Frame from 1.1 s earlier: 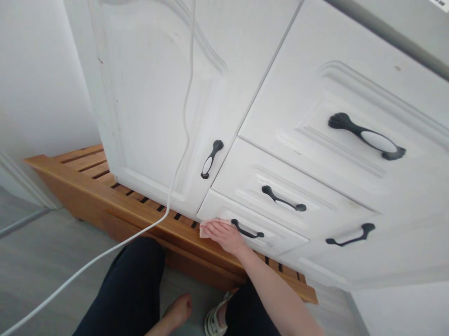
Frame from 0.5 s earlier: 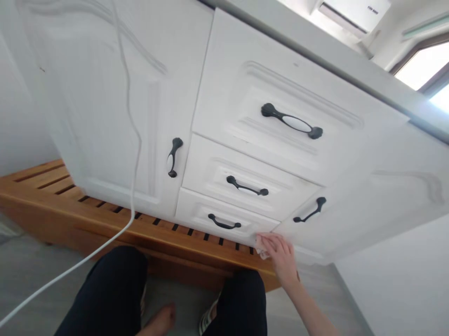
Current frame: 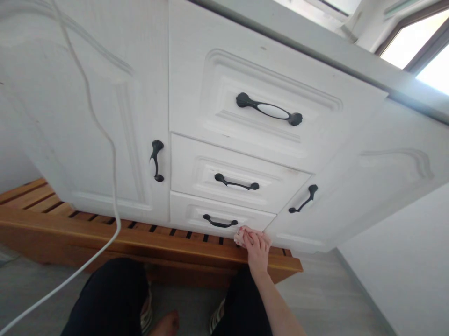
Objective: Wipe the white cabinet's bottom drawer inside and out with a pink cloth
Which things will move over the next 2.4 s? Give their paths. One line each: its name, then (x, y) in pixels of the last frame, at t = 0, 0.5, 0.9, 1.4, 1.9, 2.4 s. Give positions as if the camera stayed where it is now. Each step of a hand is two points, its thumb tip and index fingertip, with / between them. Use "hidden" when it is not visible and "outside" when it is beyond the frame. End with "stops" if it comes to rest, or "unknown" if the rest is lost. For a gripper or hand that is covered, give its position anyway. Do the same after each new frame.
pink cloth: (243, 236) (224, 272) (224, 280) (225, 300) (220, 288) (215, 295)
left hand: (171, 324)/(179, 325) (188, 312)/(195, 307) (223, 306)/(219, 278) (221, 306)/(219, 299) (219, 308)/(214, 276) (217, 296)/(216, 286)
right hand: (251, 242)/(244, 230) (229, 278)/(231, 262) (221, 300)/(231, 276) (230, 297)/(234, 300) (213, 326)/(221, 299) outside

